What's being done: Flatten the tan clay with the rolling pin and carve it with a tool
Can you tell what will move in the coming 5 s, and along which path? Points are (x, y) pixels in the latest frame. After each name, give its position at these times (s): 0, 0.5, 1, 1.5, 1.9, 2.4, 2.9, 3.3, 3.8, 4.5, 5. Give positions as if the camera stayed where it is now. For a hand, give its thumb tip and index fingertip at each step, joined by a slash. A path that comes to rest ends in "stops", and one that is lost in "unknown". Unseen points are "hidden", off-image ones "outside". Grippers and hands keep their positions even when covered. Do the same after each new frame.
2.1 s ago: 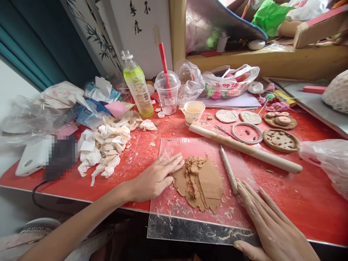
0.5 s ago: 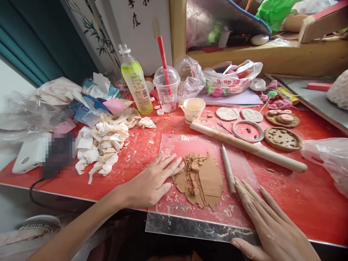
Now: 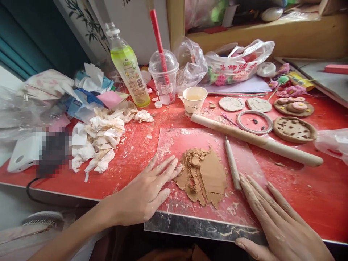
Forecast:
tan clay slab: (202, 176) (202, 176) (201, 176) (201, 176) (203, 175) (204, 175) (205, 175) (206, 175) (206, 173) (206, 169) (207, 165)
left hand: (167, 189)/(183, 167) (168, 188)/(182, 166) (164, 179)/(176, 159) (157, 189)/(171, 163) (166, 200)/(180, 171) (163, 206)/(180, 180) (173, 210)/(193, 192) (183, 214)/(202, 193) (190, 218)/(206, 196) (198, 212)/(216, 195) (211, 216)/(225, 195)

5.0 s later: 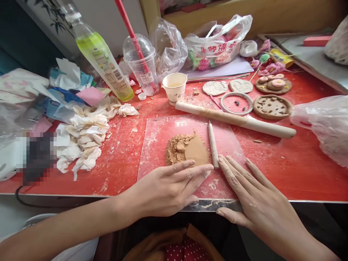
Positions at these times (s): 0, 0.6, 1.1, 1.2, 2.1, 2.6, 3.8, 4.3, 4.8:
tan clay slab: (188, 151) (188, 157) stops
left hand: (193, 195)/(206, 175) (193, 137)/(206, 129) (190, 146)/(202, 113) (189, 144)/(203, 115) (177, 134)/(188, 117) (174, 147)/(190, 116) (159, 140)/(186, 127) (152, 146)/(180, 127) (161, 144)/(190, 129)

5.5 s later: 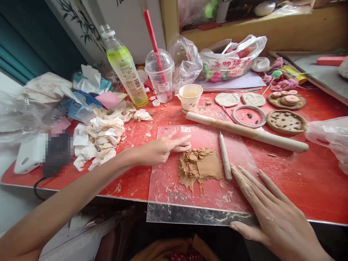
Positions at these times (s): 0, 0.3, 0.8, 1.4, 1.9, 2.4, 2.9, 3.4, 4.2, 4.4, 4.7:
left hand: (167, 154)/(195, 137) (170, 152)/(198, 134) (167, 161)/(192, 139) (173, 169)/(187, 145) (172, 163)/(185, 142) (170, 177)/(186, 151) (170, 169)/(181, 151) (172, 186)/(181, 161) (173, 198)/(184, 168) (177, 203)/(189, 170) (161, 206)/(183, 187)

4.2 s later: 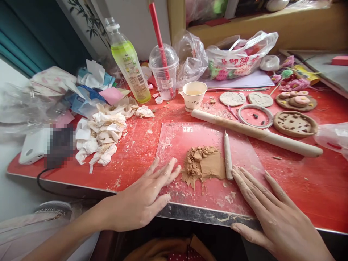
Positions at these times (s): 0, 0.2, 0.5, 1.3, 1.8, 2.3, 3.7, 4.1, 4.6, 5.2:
left hand: (172, 195)/(184, 166) (175, 201)/(190, 169) (159, 203)/(183, 185) (173, 187)/(193, 180) (183, 189)/(202, 181) (182, 190)/(200, 179) (203, 155)/(205, 146) (197, 136)/(202, 134) (192, 129)/(196, 124) (187, 125)/(188, 131)
right hand: (228, 220)/(235, 174) (228, 220)/(234, 174) (229, 221)/(235, 175) (229, 222)/(233, 175) (230, 221)/(234, 175) (229, 221)/(233, 175) (217, 88)/(187, 109) (219, 96)/(194, 115) (205, 107)/(192, 121) (202, 111)/(190, 123)

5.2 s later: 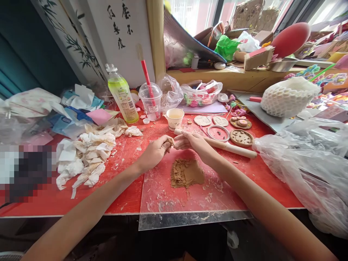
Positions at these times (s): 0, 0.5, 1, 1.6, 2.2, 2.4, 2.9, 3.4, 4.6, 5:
small lump of tan clay: (170, 142) (171, 148) (172, 149) (172, 144) (171, 146) (176, 146) (175, 152) (173, 154) (170, 151) hidden
left hand: (172, 142)/(173, 146) (176, 145)/(181, 148) (174, 147)/(177, 153) (178, 145)/(180, 144) (175, 145)/(177, 150) (181, 147)/(185, 138) (181, 156)/(184, 154) (180, 160)/(181, 160) (175, 149)/(180, 153) (182, 149)/(180, 152)
right hand: (182, 131)/(174, 140) (181, 132)/(175, 142) (179, 137)/(173, 147) (179, 136)/(174, 143) (179, 136)/(174, 144) (180, 137)/(172, 143) (178, 138)/(172, 147) (177, 139)/(171, 147) (177, 141)/(175, 151) (177, 142)/(175, 150)

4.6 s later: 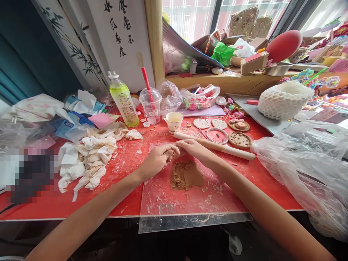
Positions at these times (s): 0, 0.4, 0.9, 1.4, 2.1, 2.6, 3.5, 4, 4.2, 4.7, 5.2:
wooden rolling pin: (215, 146) (215, 146) (215, 146) (215, 146) (215, 146) (215, 146) (208, 139) (188, 139) (185, 137) (237, 110) (196, 118)
small lump of tan clay: (169, 154) hidden hidden hidden hidden (182, 170) hidden hidden hidden hidden hidden
left hand: (174, 151)/(179, 156) (181, 151)/(179, 154) (179, 153)/(180, 158) (183, 164)/(188, 157) (188, 170)/(185, 169) (181, 160)/(181, 163) (171, 145)/(170, 136) (167, 138)/(165, 131) (160, 133)/(160, 124) (169, 163)/(182, 168) (173, 161)/(180, 169)
right hand: (176, 144)/(174, 154) (177, 145)/(175, 153) (179, 139)/(173, 146) (181, 138)/(176, 145) (178, 140)/(175, 146) (181, 137)/(178, 143) (190, 136)/(192, 133) (183, 145)/(182, 133) (187, 139)/(191, 134) (226, 108)/(226, 122) (185, 131)/(193, 142)

